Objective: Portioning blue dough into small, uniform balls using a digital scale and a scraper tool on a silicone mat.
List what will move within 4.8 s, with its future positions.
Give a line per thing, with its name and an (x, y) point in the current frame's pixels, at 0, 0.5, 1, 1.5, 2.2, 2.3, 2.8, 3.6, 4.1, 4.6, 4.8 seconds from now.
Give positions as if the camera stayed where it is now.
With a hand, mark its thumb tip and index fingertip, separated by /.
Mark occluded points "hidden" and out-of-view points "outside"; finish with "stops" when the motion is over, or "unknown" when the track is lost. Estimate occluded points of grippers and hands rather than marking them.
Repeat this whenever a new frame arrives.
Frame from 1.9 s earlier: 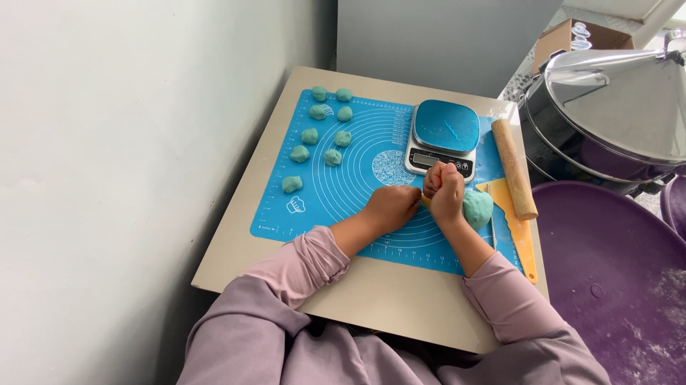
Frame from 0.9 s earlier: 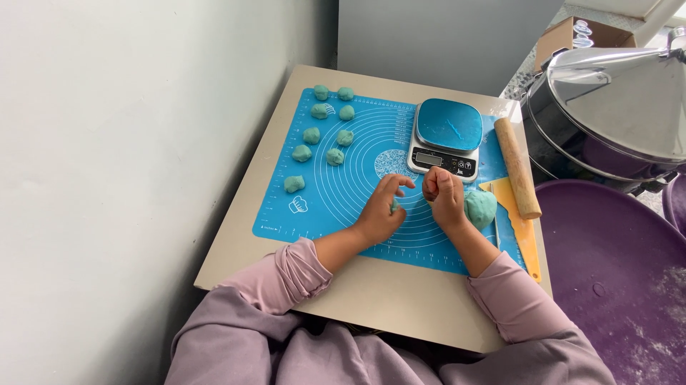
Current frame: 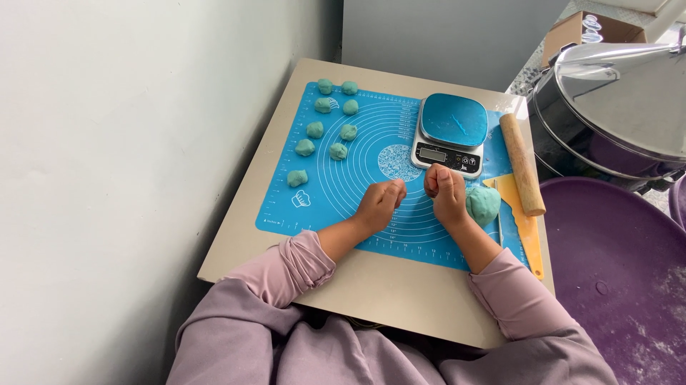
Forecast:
left hand: (399, 178)/(398, 207) (392, 192)/(387, 159) (389, 192)/(401, 178) (412, 183)/(403, 204) (411, 178)/(408, 186) (412, 178)/(406, 195) (400, 171)/(396, 204) (388, 184)/(406, 169) (407, 173)/(408, 191) (406, 175)/(401, 174) (409, 177)/(405, 176)
right hand: (443, 167)/(431, 191) (440, 171)/(430, 193) (433, 174)/(424, 197) (428, 176)/(421, 196) (426, 177)/(420, 197) stops

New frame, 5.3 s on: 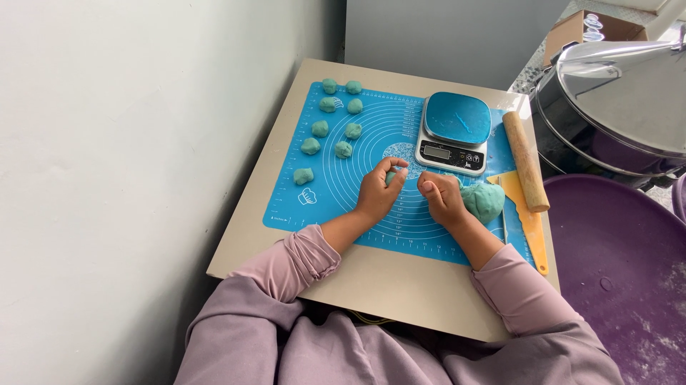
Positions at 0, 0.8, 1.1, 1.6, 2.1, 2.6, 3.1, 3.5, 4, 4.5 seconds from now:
small blue dough ball: (391, 178) (396, 182) (398, 180) (401, 175) (408, 184) (414, 192) (415, 195) (414, 190) (421, 197) (422, 203)
left hand: (405, 171)/(407, 165) (415, 178)/(414, 161) (409, 169)/(415, 185) (410, 181)/(404, 162) (418, 185)/(422, 183) (418, 200)/(420, 169) (421, 200)/(421, 190) (418, 194)/(415, 184) (430, 202)/(424, 186) (425, 210)/(428, 197)
right hand: (426, 177)/(419, 195) (427, 177)/(420, 195) (426, 177)/(420, 194) (426, 177)/(420, 195) (429, 177)/(422, 195) (431, 178)/(424, 194) (432, 177)/(424, 194) (437, 176)/(428, 195) (467, 179)/(443, 198) (471, 177)/(447, 194)

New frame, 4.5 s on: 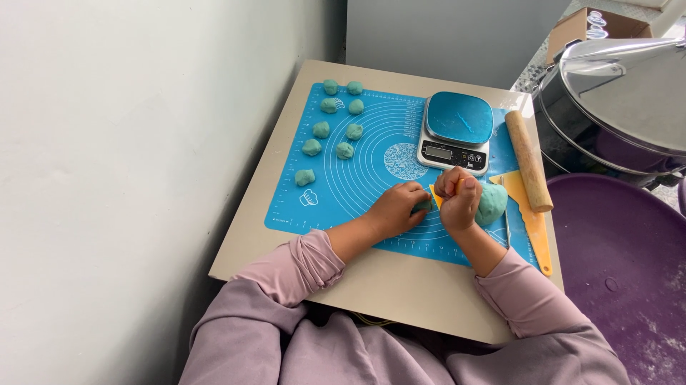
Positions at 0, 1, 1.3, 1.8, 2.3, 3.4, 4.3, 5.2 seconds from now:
small blue dough ball: (423, 203) (424, 201) (421, 204) (422, 206) hidden (421, 205) (420, 208) (334, 179)
left hand: (426, 210)/(430, 197) (431, 208)/(426, 195) (429, 207)/(431, 200) (427, 212)/(424, 207) (427, 207)/(425, 202) (431, 214)/(424, 202) (423, 215)/(421, 201) (314, 158)/(318, 150)
right hand: (473, 177)/(448, 194) (483, 174)/(455, 192) (480, 174)/(454, 192) (492, 165)/(463, 184) (466, 170)/(443, 191) (486, 164)/(460, 185) (465, 161)/(441, 183) (467, 163)/(446, 184)

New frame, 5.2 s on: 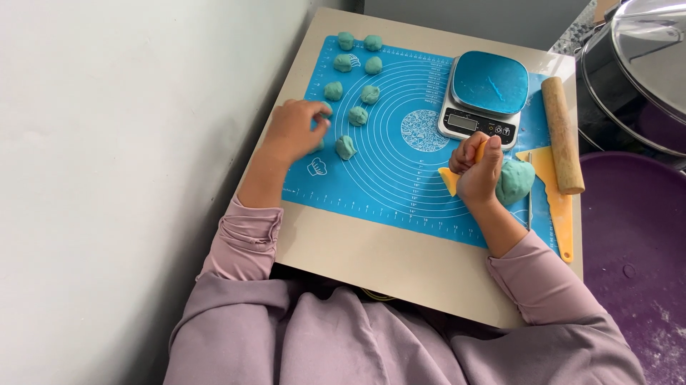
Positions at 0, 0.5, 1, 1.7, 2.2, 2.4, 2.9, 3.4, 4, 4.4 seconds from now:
yellow dough scraper: (454, 176) (457, 174) (443, 186) (435, 191) (439, 189) (437, 189) (436, 190) (438, 201) (451, 183) (447, 185)
small blue dough ball: (345, 148) (384, 154) (423, 194) (420, 196) (345, 148) stops
left hand: (324, 123)/(329, 115) (395, 164)/(394, 148) (433, 204)/(425, 192) (431, 202)/(424, 193) (343, 156)/(358, 120) (342, 139)/(351, 106) (336, 134)/(349, 114) (426, 212)/(429, 197) (429, 193)/(434, 181) (422, 184)/(432, 180)
right hand: (498, 136)/(469, 160) (515, 144)/(478, 164) (499, 150)/(467, 173) (473, 153)/(447, 175) (483, 148)/(456, 172) (481, 149)/(453, 171) (476, 149)/(449, 173) (475, 178)/(445, 198) (499, 154)/(470, 176) (490, 153)/(461, 174)

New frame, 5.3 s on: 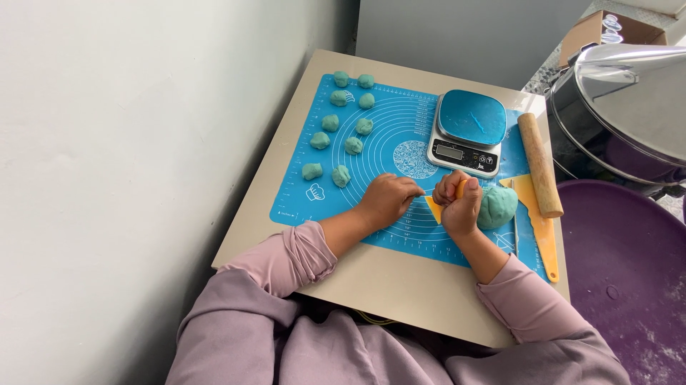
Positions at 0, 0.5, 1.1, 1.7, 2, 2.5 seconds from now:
yellow dough scraper: (437, 206) (437, 206) (478, 188) (493, 180) (487, 183) (483, 185)
left hand: (416, 195)/(422, 195) (411, 198)/(416, 193) (463, 184)/(466, 178) (477, 226)/(480, 192) (460, 211)/(469, 178) (462, 201)/(470, 175)
right hand: (474, 178)/(448, 197) (474, 179)/(448, 197) (543, 177)/(501, 186) (565, 167)/(520, 174) (549, 165)/(508, 175) (538, 165)/(500, 177)

